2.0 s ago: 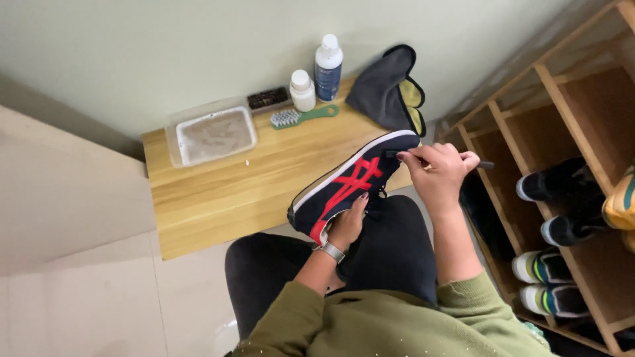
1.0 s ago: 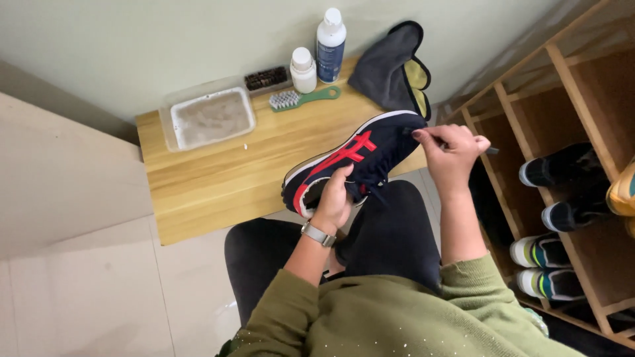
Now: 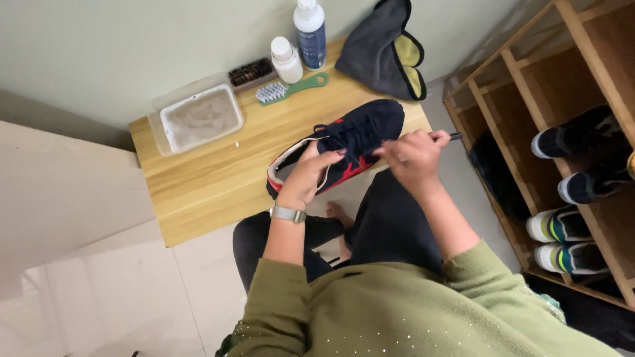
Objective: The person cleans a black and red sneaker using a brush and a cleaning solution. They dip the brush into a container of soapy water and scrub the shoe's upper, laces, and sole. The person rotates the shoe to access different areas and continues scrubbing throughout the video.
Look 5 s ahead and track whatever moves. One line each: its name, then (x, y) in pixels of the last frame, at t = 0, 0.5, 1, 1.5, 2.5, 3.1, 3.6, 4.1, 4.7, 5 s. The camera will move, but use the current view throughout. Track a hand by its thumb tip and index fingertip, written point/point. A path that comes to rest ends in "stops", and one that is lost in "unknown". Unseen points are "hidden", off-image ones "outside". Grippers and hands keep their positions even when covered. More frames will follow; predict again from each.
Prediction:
black and red sneaker: (339, 147) (340, 145) (341, 143) (341, 145) (341, 142) (345, 138) (347, 141) (353, 142) (345, 137) (341, 136)
small black brush: (415, 146) (393, 160) (389, 161) (432, 131) (419, 124) (420, 138) (422, 143) (435, 127) (426, 136) (424, 137)
left hand: (342, 155)/(335, 133) (337, 145)/(334, 141) (344, 145)/(345, 142) (345, 147)/(344, 141) (356, 154)/(355, 141) (360, 144)/(358, 130) (356, 153)/(360, 136) (355, 159)/(365, 147) (353, 142)/(352, 135) (347, 135)/(343, 126)
right hand: (377, 145)/(386, 148) (355, 164)/(362, 170) (354, 168)/(362, 173) (397, 124)/(408, 131) (399, 104)/(397, 111) (401, 122)/(399, 124) (405, 128)/(402, 133) (422, 113)/(418, 116) (406, 122)/(405, 127) (402, 124)/(401, 131)

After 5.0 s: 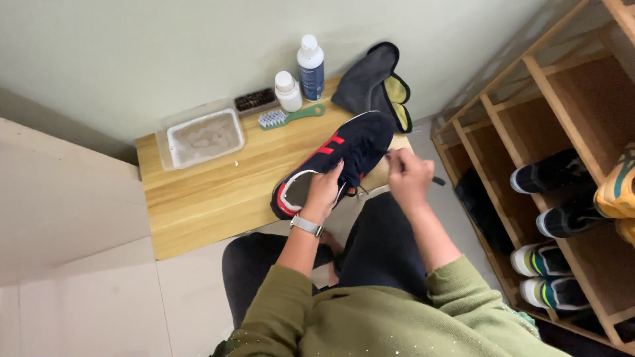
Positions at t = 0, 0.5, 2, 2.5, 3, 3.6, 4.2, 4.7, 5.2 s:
black and red sneaker: (335, 161) (342, 172) (345, 170) (348, 173) (348, 176) (344, 177) (348, 180) (337, 172) (336, 172)
small black brush: (412, 166) (421, 156) (444, 159) (426, 160) (429, 157) (432, 164) (434, 169) (431, 155) (417, 164)
left hand: (341, 160)/(337, 152) (352, 193)/(360, 180) (349, 186)/(357, 173) (358, 197)/(363, 186) (361, 194)/(361, 190) (361, 191)/(360, 195) (364, 188)/(359, 198) (347, 161)/(336, 172) (337, 170)/(330, 175)
right hand: (392, 153)/(391, 159) (403, 145)/(403, 147) (434, 149)/(431, 149) (411, 149)/(408, 153) (410, 153)/(404, 158) (415, 152)/(408, 156) (419, 160)/(413, 164) (418, 147)/(415, 149) (392, 166)/(395, 177)

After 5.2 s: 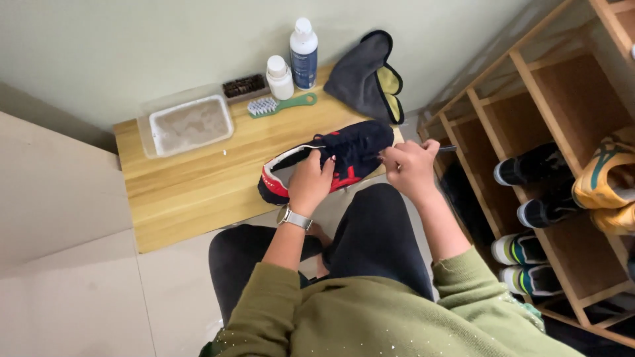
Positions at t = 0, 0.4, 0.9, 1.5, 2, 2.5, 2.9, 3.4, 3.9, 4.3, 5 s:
black and red sneaker: (331, 161) (330, 159) (330, 157) (328, 157) (327, 158) (327, 157) (327, 157) (323, 152) stops
small black brush: (412, 153) (434, 136) (421, 140) (424, 143) (426, 142) (431, 137) (402, 158) (387, 158) (367, 170) (391, 156) (384, 169)
left hand: (333, 158)/(325, 164) (326, 157)/(322, 158) (326, 155)/(322, 153) (327, 154)/(322, 153) (325, 155)/(322, 154) (325, 154)/(322, 154) (326, 151)/(324, 149) (318, 149)/(321, 148) (313, 138)/(320, 136) (330, 142)/(326, 135) (337, 152)/(322, 143)
right hand: (387, 155)/(390, 166) (412, 138)/(411, 142) (402, 143)/(407, 151) (402, 149)/(406, 159) (407, 145)/(407, 157) (410, 137)/(408, 141) (386, 161)/(381, 165) (371, 160)/(364, 166) (350, 177)/(345, 181) (381, 153)/(378, 162) (364, 166)/(366, 175)

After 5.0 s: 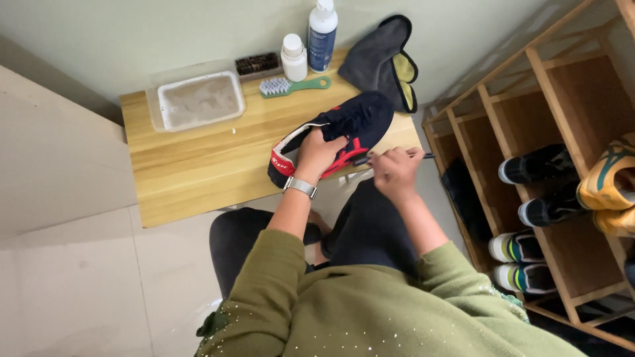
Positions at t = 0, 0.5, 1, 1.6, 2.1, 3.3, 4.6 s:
black and red sneaker: (337, 137) (332, 142) (334, 137) (324, 129) (335, 139) (316, 154) (323, 140)
small black brush: (393, 159) (409, 156) (399, 146) (383, 145) (422, 108) (254, 99) (316, 77)
left hand: (349, 137)/(333, 129) (315, 201)/(267, 153) (313, 179)/(282, 148) (306, 164)/(283, 149) (314, 178)/(286, 154) (308, 186)/(287, 140) (306, 173)/(279, 146)
right hand: (374, 155)/(374, 165) (406, 151)/(406, 151) (378, 135)/(375, 144) (358, 143)/(360, 155) (399, 101)/(400, 101) (252, 93)/(247, 98) (308, 80)/(303, 68)

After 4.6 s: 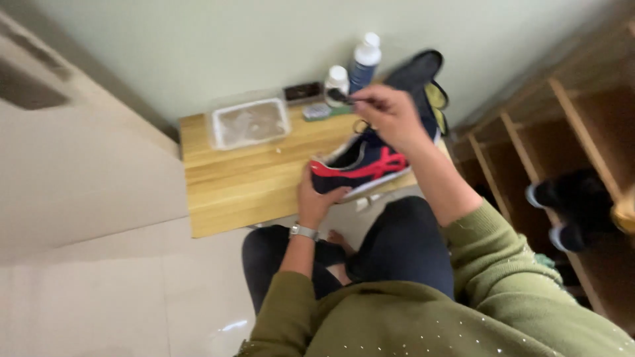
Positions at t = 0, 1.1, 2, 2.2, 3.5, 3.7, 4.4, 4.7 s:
black and red sneaker: (369, 159) (372, 159) (377, 164) (378, 165) (377, 156) (379, 158) (375, 146) (374, 146)
small black brush: (365, 102) (433, 159) (458, 153) (452, 161) (421, 173) (446, 169) (441, 162) (445, 159)
right hand: (357, 104)/(354, 94) (411, 161)/(402, 168) (437, 148)/(434, 154) (429, 163)/(428, 170) (402, 175)/(394, 178) (432, 162)/(426, 167) (415, 170)/(413, 165) (423, 155)/(423, 168)

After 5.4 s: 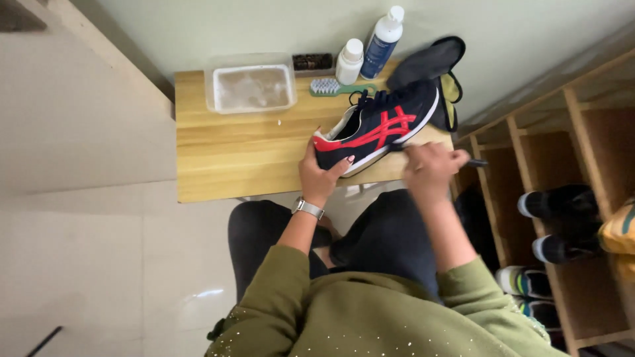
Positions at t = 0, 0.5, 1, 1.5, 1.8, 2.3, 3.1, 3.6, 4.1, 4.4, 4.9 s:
black and red sneaker: (377, 127) (378, 130) (379, 127) (381, 130) (379, 131) (388, 137) (390, 140) stops
small black brush: (437, 156) (429, 157) (429, 158) (446, 156) (448, 156) (426, 161) (444, 156) (454, 165) (473, 157) (473, 158) (460, 164)
left hand: (352, 159)/(323, 132) (351, 161)/(322, 129) (352, 157)/(326, 130) (353, 160)/(330, 134) (353, 160)/(329, 134) (357, 171)/(332, 130) (360, 174)/(335, 133) stops
right hand: (416, 157)/(406, 154) (407, 158)/(398, 159) (409, 154)/(402, 159) (432, 148)/(427, 148) (434, 147)/(425, 150) (401, 159)/(393, 163) (423, 156)/(415, 153) (433, 154)/(428, 161) (450, 147)/(445, 153) (447, 148)/(446, 153) (438, 158)/(438, 160)

